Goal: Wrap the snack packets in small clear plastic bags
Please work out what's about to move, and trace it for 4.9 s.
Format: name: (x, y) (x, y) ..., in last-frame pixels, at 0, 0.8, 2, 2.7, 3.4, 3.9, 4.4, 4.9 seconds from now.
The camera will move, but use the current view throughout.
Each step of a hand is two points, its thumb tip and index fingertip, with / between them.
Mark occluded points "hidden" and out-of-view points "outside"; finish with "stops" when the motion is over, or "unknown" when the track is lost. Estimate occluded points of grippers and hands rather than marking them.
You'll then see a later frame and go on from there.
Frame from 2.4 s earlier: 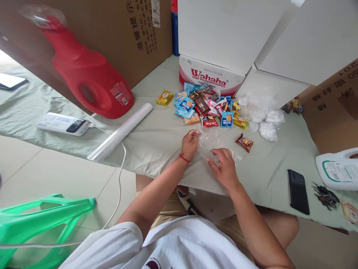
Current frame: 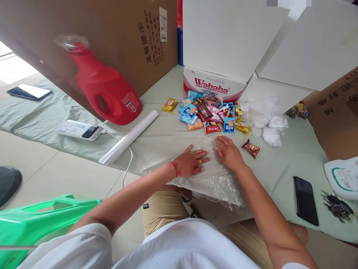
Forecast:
clear plastic bag: (215, 178) (210, 166) stops
blue cracker packet: (229, 125) (229, 125) (223, 136) (233, 135) (228, 148) (228, 150) (216, 156) (201, 163)
red and white snack packet: (212, 128) (210, 127) (233, 131) (239, 140) (233, 144) (230, 144) (252, 141) (205, 156)
left hand: (203, 169)/(210, 160) (196, 162)/(199, 152) (196, 159)/(202, 153) (195, 159)/(202, 153) (195, 159)/(201, 154) (196, 158)/(202, 154) (197, 161)/(206, 150) (194, 157)/(205, 146)
right hand: (217, 148)/(215, 142) (223, 133)/(214, 126) (231, 130)/(233, 132) (237, 142)/(238, 141) (235, 138)/(236, 135) (235, 153)/(230, 139) (250, 150)/(251, 133) (208, 166)/(204, 150)

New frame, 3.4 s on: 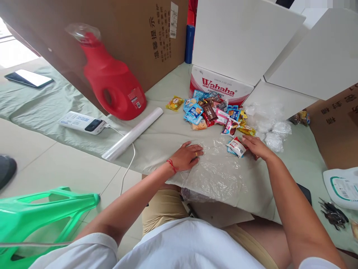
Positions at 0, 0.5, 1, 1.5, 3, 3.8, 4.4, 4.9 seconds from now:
clear plastic bag: (215, 170) (215, 170) (215, 170) (215, 170) (224, 180) (209, 180) (199, 176) (198, 176)
blue cracker packet: (231, 150) (230, 152) (219, 158) (204, 165) hidden (208, 166) (208, 157) (209, 158)
red and white snack packet: (237, 147) (233, 147) (257, 145) (208, 158) (212, 162) (208, 159) (209, 163) (208, 164)
left hand: (198, 159)/(204, 154) (199, 159)/(204, 155) (200, 161)/(209, 151) (196, 157)/(209, 147) (209, 171)/(210, 154) (196, 161)/(190, 149) (182, 151)/(185, 151) (176, 155)/(179, 148)
right hand: (239, 141)/(239, 138) (237, 155)/(233, 142) (254, 154)/(255, 138) (210, 167)/(207, 151) (200, 198)/(188, 194) (212, 156)/(209, 152) (215, 170)/(205, 166) (214, 171)/(204, 168)

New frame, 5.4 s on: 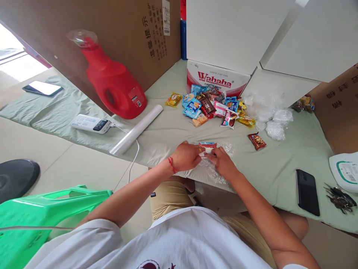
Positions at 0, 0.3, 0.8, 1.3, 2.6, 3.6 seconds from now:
clear plastic bag: (211, 163) (204, 162) (207, 163) (208, 163) (197, 157) (201, 150)
left hand: (199, 156)/(206, 151) (166, 149)/(169, 154) (208, 148)/(215, 151) (202, 158)/(213, 156) (194, 177)/(196, 151) (196, 141)/(193, 142)
right hand: (211, 157)/(203, 154) (212, 157)/(200, 153) (209, 159)/(201, 155) (210, 159)/(202, 157) (208, 144)/(205, 142) (207, 144)/(206, 145)

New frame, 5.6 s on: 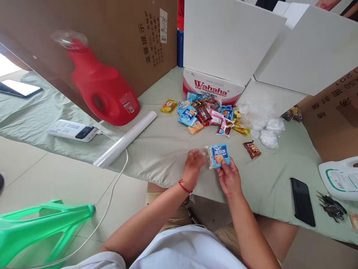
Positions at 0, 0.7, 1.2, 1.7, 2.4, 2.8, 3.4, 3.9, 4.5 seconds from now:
clear plastic bag: (216, 155) (297, 153) (298, 120) (300, 123) stops
blue cracker packet: (219, 155) (299, 153) (299, 119) (301, 123) stops
clear plastic bag: (275, 126) (275, 126) (275, 126) (275, 126) hidden hidden (231, 142) (228, 151) (228, 149)
left hand: (204, 153)/(200, 152) (222, 150)/(223, 149) (223, 150)/(225, 151) (217, 140)/(207, 140) (219, 146)/(212, 144) (219, 138)/(220, 140) (222, 141)/(217, 141) (221, 138)/(216, 140) (224, 140)/(218, 143)
right hand: (220, 159)/(220, 155) (300, 155)/(310, 159) (295, 115)/(296, 114) (294, 133)/(293, 132) unknown

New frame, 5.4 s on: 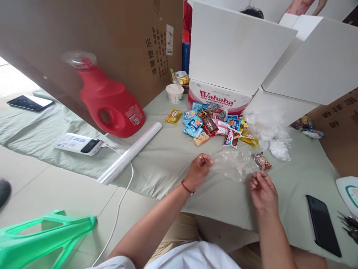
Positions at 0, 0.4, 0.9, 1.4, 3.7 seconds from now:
clear plastic bag: (234, 164) (239, 173) (228, 181) stops
white paper cup with teal print: (175, 93) (175, 93) (173, 93) (216, 110) (320, 205)
left hand: (215, 161)/(209, 162) (182, 154)/(183, 155) (176, 103)/(175, 96) (208, 126)/(207, 129) unknown
right hand: (257, 174)/(260, 174) (265, 185)/(267, 186) (255, 188)/(255, 189) (283, 184)/(286, 176) (324, 216)/(314, 201)

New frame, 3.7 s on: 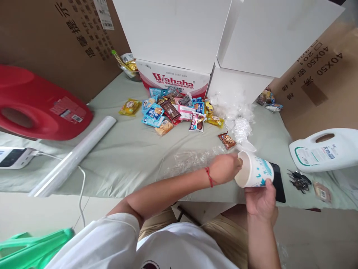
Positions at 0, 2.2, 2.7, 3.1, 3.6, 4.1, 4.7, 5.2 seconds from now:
clear plastic bag: (190, 162) (246, 187) (222, 170) (197, 153) (198, 150) (196, 153) (182, 155) (181, 153)
white paper cup with teal print: (253, 170) (293, 159) (276, 93) (273, 94) (273, 94) (273, 94) hidden hidden
small crumpled clear plastic bag: (246, 146) (246, 146) (246, 146) (248, 140) (148, 112) (199, 97) hidden hidden
clear bowl of snack packets: (129, 66) (129, 66) (129, 66) (129, 66) (129, 66) (129, 66) (125, 62) (121, 76)
right hand: (266, 177)/(262, 167) (309, 171)/(311, 155) (292, 91)/(287, 94) (256, 151)/(264, 143) (219, 131)/(227, 120) (230, 104)/(236, 93) (124, 83)/(120, 67) (120, 83)/(123, 87)

